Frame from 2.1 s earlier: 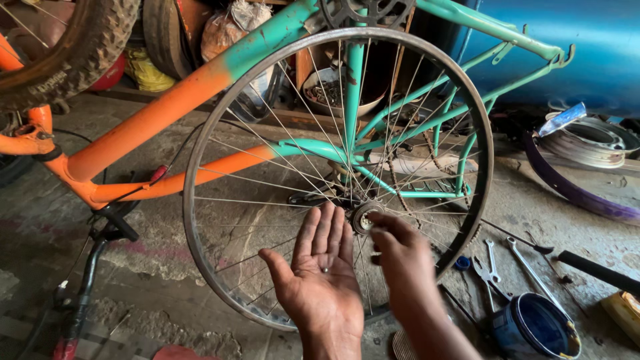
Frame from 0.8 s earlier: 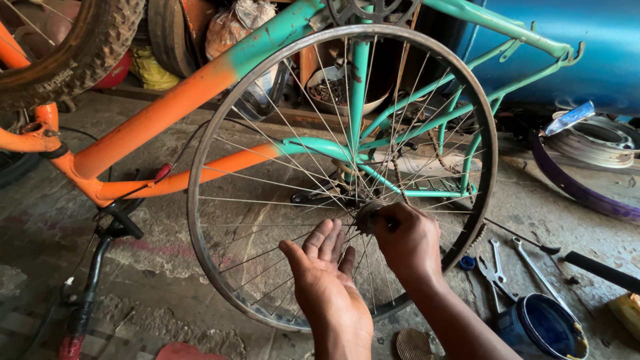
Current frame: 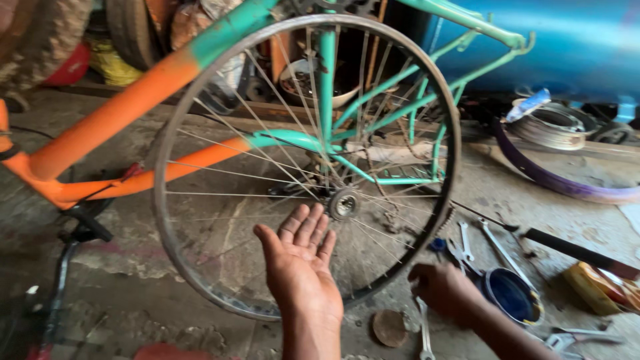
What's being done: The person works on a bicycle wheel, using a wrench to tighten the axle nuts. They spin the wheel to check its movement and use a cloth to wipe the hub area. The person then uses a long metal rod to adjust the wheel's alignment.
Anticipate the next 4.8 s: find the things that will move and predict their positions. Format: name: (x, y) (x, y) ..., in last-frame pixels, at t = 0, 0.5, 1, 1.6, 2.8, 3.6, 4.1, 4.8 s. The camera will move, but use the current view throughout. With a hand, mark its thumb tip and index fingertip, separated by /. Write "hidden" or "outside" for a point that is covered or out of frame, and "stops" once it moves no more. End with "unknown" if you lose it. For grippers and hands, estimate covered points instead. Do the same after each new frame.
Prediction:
small plastic bag of ball bearings: (411, 319) (408, 288) (405, 253) (404, 249) hidden hidden hidden hidden
left hand: (255, 229)/(302, 206) (306, 218)/(342, 211) (389, 250)/(410, 251) (406, 252)/(404, 251) (349, 197)/(345, 205) (330, 232)/(320, 231) (299, 235)/(294, 208) (304, 255)/(297, 216)
right hand: (413, 288)/(408, 276) (410, 298)/(407, 284) (441, 241)/(431, 237) (437, 242)/(410, 253) (390, 286)/(400, 290) (397, 210)/(390, 216) (378, 200)/(373, 208) (357, 207)/(360, 206)

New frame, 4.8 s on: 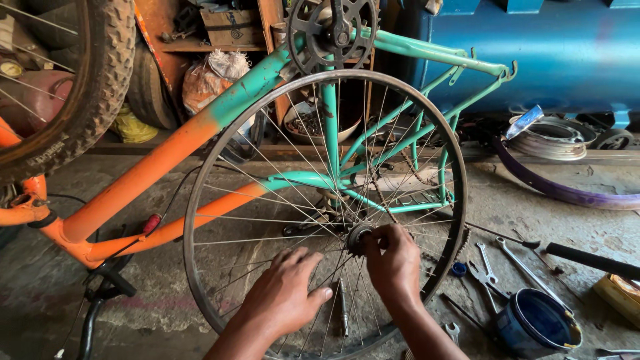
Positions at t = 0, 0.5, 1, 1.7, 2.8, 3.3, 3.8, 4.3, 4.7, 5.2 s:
spoked bicycle wheel without tire: (326, 217) (326, 217) (325, 217) (323, 218) (342, 222) (420, 179) (615, 113) outside outside (327, 209)
left hand: (327, 293)/(315, 253) (328, 293)/(315, 255) (329, 294)/(317, 255) (331, 294)/(317, 255) (251, 174)/(217, 186) outside unknown
right hand: (373, 239)/(375, 237) (369, 256)/(363, 235) (372, 262)/(360, 235) (373, 268)/(364, 242) (474, 154)/(485, 148) outside outside outside/(580, 134) (595, 100)/(545, 126) (368, 221)/(402, 196)

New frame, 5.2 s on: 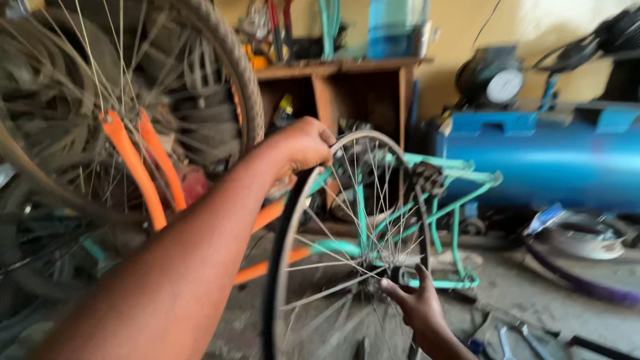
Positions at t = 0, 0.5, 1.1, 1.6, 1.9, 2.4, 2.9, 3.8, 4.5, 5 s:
spoked bicycle wheel without tire: (350, 265) (332, 282) (340, 269) (339, 269) (336, 272) (334, 271) (335, 270) (328, 272) (333, 272) (334, 271)
left hand: (333, 159)/(337, 147) (302, 201)/(301, 192) (316, 200)/(315, 191) (303, 200)/(305, 192) (292, 207)/(294, 197) (293, 207)/(295, 197) (292, 207)/(294, 197) (278, 209)/(279, 200) (287, 206)/(288, 197) (293, 206)/(295, 197)
right hand: (382, 280)/(414, 267) (361, 303)/(394, 283) (418, 334)/(414, 331) (398, 313)/(392, 312) (380, 315)/(379, 315) (385, 313)/(382, 314) (381, 315)/(380, 315) (373, 325)/(365, 305) (401, 332)/(398, 332) (377, 314)/(376, 311)

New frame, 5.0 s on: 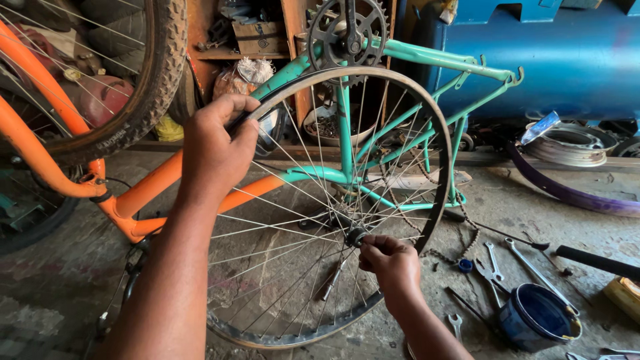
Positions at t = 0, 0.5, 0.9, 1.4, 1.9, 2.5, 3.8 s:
spoked bicycle wheel without tire: (323, 210) (319, 210) (322, 208) (346, 192) (334, 190) (339, 191) (339, 191)
small plastic bag of ball bearings: hidden hidden hidden hidden hidden (381, 230) (409, 245)
left hand: (254, 119)/(256, 106) (245, 121)/(247, 108) (254, 117)/(255, 103) (289, 126)/(275, 87) (276, 138)/(250, 94) (371, 217)/(359, 218) (392, 269)/(381, 240)
right hand: (366, 245)/(364, 242) (366, 261)/(358, 239) (389, 251)/(394, 249) (453, 334)/(452, 320) (443, 314)/(446, 310) (392, 227)/(381, 231) (424, 236)/(420, 248)

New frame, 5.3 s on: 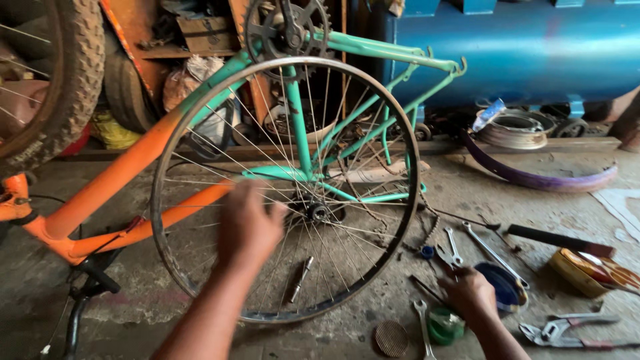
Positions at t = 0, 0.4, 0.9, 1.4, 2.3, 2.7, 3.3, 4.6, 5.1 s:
spoked bicycle wheel without tire: (286, 190) (295, 190) (271, 202) (256, 215) (269, 209) (271, 212) (285, 210) (283, 205) (282, 205)
left hand: (280, 206)/(258, 182) (180, 225)/(142, 223) (152, 201)/(143, 189) (171, 127)/(161, 119) (209, 112)/(202, 100) (223, 107)/(216, 95) (242, 105)/(237, 90) (227, 108)/(221, 89) (227, 106)/(221, 89)
right hand: (438, 282)/(447, 281) (356, 222)/(352, 223) (346, 225)/(340, 222) (326, 235)/(326, 230) (341, 233)/(342, 235) (364, 237)/(358, 234) (352, 238)/(350, 235) (348, 257)/(346, 244) (340, 261)/(337, 240)

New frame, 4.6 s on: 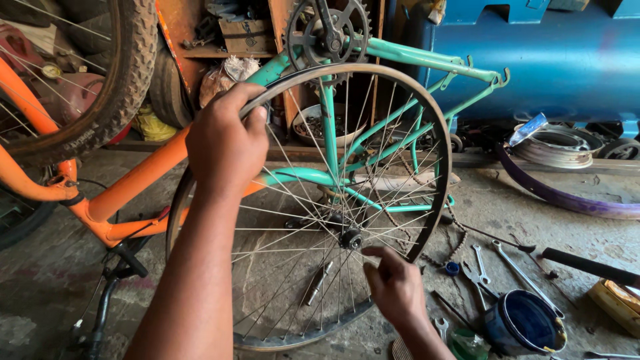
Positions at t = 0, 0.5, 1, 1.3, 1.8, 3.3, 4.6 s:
spoked bicycle wheel without tire: (312, 208) (311, 208) (311, 209) (312, 208) (330, 204) (324, 207) (311, 211)
left hand: (263, 108)/(260, 90) (263, 106)/(259, 89) (266, 106)/(262, 90) (269, 106)/(265, 87) (282, 120)/(261, 76) (296, 106)/(279, 86) (269, 118)/(263, 86)
right hand: (370, 265)/(368, 252) (360, 269)/(359, 247) (365, 267)/(362, 244) (365, 266)/(363, 241) (403, 261)/(400, 265) (370, 246)/(374, 248) (370, 243)/(371, 239)

